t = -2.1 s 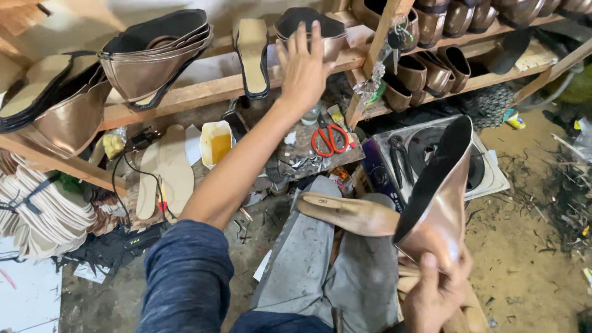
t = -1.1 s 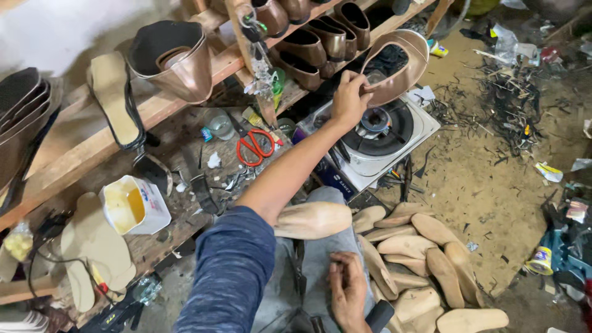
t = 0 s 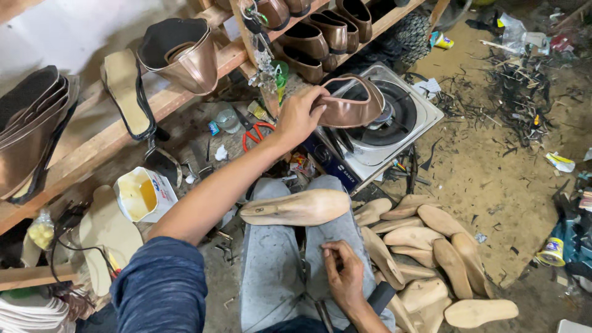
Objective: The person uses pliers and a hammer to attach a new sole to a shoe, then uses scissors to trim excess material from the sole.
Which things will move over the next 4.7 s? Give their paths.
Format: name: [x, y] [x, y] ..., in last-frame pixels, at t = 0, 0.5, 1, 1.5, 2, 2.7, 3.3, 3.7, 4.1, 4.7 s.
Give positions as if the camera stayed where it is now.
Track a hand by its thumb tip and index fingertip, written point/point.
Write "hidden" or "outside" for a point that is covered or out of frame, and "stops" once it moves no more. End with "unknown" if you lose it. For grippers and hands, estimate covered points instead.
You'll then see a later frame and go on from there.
bronze leather shoe upper: [352, 102] [414, 54] [389, 102] [359, 111] [326, 197] [259, 186] [284, 208] [291, 207] [304, 219] [306, 218]
wooden shoe last with insole: [298, 208] [298, 208] [298, 208] [298, 208] [298, 208] [298, 208] [298, 208] [298, 208] [310, 220] [318, 223]
left hand: [324, 107]/[325, 95] [374, 82]/[372, 75] [358, 103]/[357, 94] [329, 114]/[328, 105] [260, 205]/[255, 192] [174, 215]/[171, 200] [231, 225]/[228, 211] [237, 222]/[235, 208] [246, 236]/[247, 218] [255, 244]/[252, 224]
right hand: [327, 249]/[325, 247] [331, 246]/[329, 243] [332, 248]/[330, 245] [329, 252]/[326, 247] [396, 193]/[376, 182] [338, 166]/[337, 166] [332, 194]/[339, 199] [344, 193]/[345, 196] [366, 205]/[365, 207] [364, 207]/[364, 208]

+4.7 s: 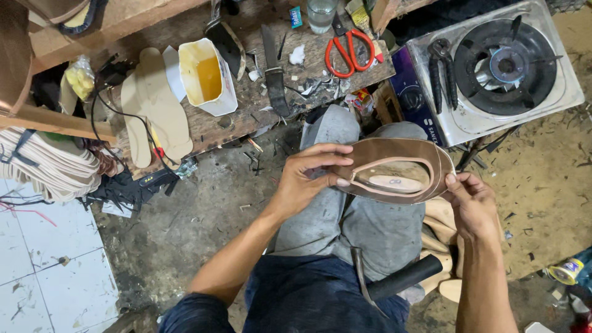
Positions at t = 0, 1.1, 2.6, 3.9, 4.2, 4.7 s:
bronze leather shoe upper: [393, 171] [388, 174] [374, 166] [380, 141] [428, 124] [438, 155]
wooden shoe last with insole: [392, 178] [381, 175] [344, 147] [377, 140] [424, 126] [435, 154]
black metal pincer pliers: [442, 72] [442, 72] [442, 72] [543, 144] [532, 200] outside
left hand: [343, 183]/[349, 161] [334, 181]/[338, 161] [382, 185]/[399, 159] [387, 130]/[388, 91] [435, 117]/[439, 74] [443, 154]/[462, 117]
right hand: [451, 178]/[450, 179] [451, 178]/[452, 179] [445, 161]/[421, 166] [565, 148]/[539, 134] outside outside

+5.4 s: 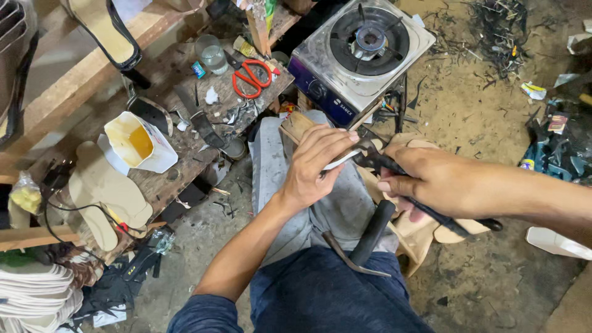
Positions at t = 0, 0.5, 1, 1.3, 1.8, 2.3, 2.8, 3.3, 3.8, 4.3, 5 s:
bronze leather shoe upper: [326, 150] [312, 97] [306, 81] [307, 86] [314, 98] [308, 94] [309, 106] [308, 113] [313, 180] [305, 179] [304, 178]
wooden shoe last with insole: [307, 136] [310, 103] [300, 88] [304, 94] [312, 104] [303, 102] [304, 114] [307, 117] [313, 181] [305, 181] [302, 180]
black metal pincer pliers: [407, 180] [339, 94] [319, 91] [321, 95] [340, 120] [319, 102] [320, 113] [355, 158] [328, 137] [307, 137] [308, 137]
left hand: [344, 161]/[353, 136] [315, 104]/[319, 69] [304, 87]/[309, 54] [304, 91]/[312, 58] [309, 96]/[318, 64] [301, 94]/[310, 63] [304, 106]/[315, 71] [302, 84]/[298, 47] [307, 147]/[291, 115] [307, 153]/[302, 130] [306, 154]/[301, 130]
right hand: [374, 184]/[390, 186] [334, 114]/[344, 107] [317, 111]/[329, 108] [315, 111]/[327, 106] [328, 119]/[329, 112] [313, 110]/[324, 105] [314, 129]/[328, 122] [346, 156]/[349, 154] [330, 147]/[333, 151] [318, 153]/[325, 146] [319, 154]/[325, 149]

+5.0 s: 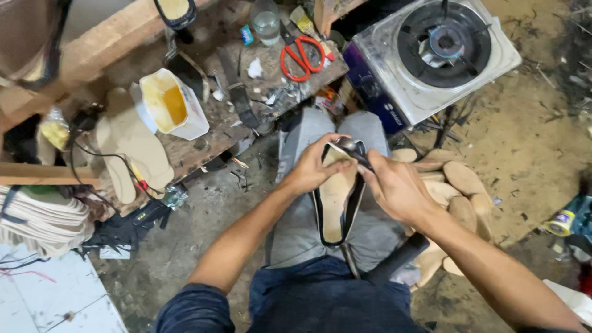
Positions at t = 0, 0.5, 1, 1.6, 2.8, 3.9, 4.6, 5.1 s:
bronze leather shoe upper: [338, 191] [340, 195] [324, 182] [330, 134] [345, 241] [345, 254] [340, 145] [334, 150]
wooden shoe last with insole: [336, 192] [338, 197] [323, 183] [340, 137] [345, 263] [345, 278] [329, 134] [321, 138]
black metal pincer pliers: [361, 157] [358, 163] [341, 269] [341, 269] hidden hidden [323, 251] [390, 201]
left hand: [347, 166]/[348, 138] [350, 173]/[350, 140] [318, 163]/[322, 135] [324, 135]/[327, 121] [320, 223]/[320, 217] [308, 237]/[361, 222] [374, 152]/[369, 131] [356, 161]/[366, 135]
right hand: [364, 175]/[372, 170] [365, 176]/[372, 173] [404, 210]/[400, 190] [389, 218]/[391, 176] [375, 226]/[383, 221] [378, 231]/[377, 221] [330, 251]/[335, 240] [377, 197]/[374, 191]

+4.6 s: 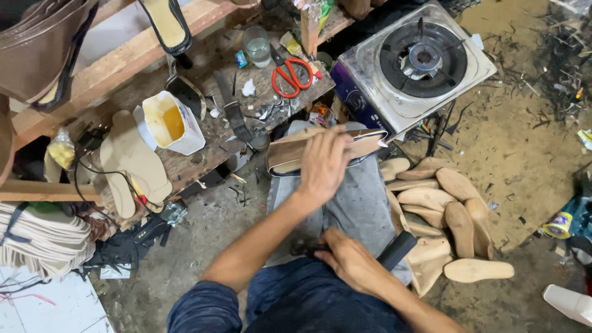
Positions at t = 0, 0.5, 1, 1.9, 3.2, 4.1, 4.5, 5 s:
bronze leather shoe upper: [324, 150] [319, 156] [320, 154] [326, 150] [316, 116] [328, 168] [320, 141] [322, 136]
wooden shoe last with insole: [313, 141] [307, 145] [307, 143] [321, 147] [316, 118] [327, 151] [320, 136] [324, 132]
black metal pincer pliers: [310, 249] [368, 196] [367, 171] [376, 173] [388, 188] [324, 216] [297, 171] [294, 170]
left hand: [356, 155]/[349, 136] [341, 165]/[347, 140] [338, 165]/[347, 139] [360, 143]/[359, 129] [318, 132]/[291, 98] [294, 198]/[295, 175] [282, 161]/[281, 141] [290, 153]/[291, 134]
right hand: [321, 253]/[325, 243] [362, 198]/[359, 192] [361, 185]/[371, 183] [368, 185]/[377, 179] [374, 175]/[369, 181] [325, 221]/[331, 216] [300, 182]/[306, 175] [299, 181]/[307, 173]

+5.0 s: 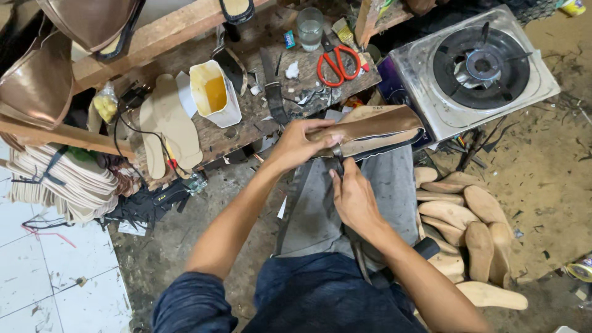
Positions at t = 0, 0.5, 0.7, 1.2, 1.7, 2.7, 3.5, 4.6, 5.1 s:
bronze leather shoe upper: [366, 130] [365, 138] [366, 140] [366, 140] [362, 173] [462, 118] [548, 33] [500, 86] [375, 154]
wooden shoe last with insole: [369, 127] [368, 140] [369, 143] [370, 143] [372, 160] [457, 139] [536, 36] [505, 83] [372, 156]
black metal pincer pliers: [338, 159] [350, 159] [368, 192] [334, 172] [327, 256] stops
left hand: [330, 142]/[334, 123] [329, 158]/[334, 126] [329, 159]/[335, 125] [326, 157]/[335, 126] [315, 162]/[308, 131] [349, 248]/[346, 245] [324, 188]/[333, 182] [331, 179]/[337, 171] [382, 127]/[381, 104]
right hand: [334, 172]/[344, 165] [346, 175]/[354, 173] [350, 187]/[352, 176] [335, 189]/[342, 189] [401, 169]/[403, 155] [438, 175]/[472, 155] [529, 66]/[520, 54] [517, 92]/[536, 71] [391, 199]/[368, 192]

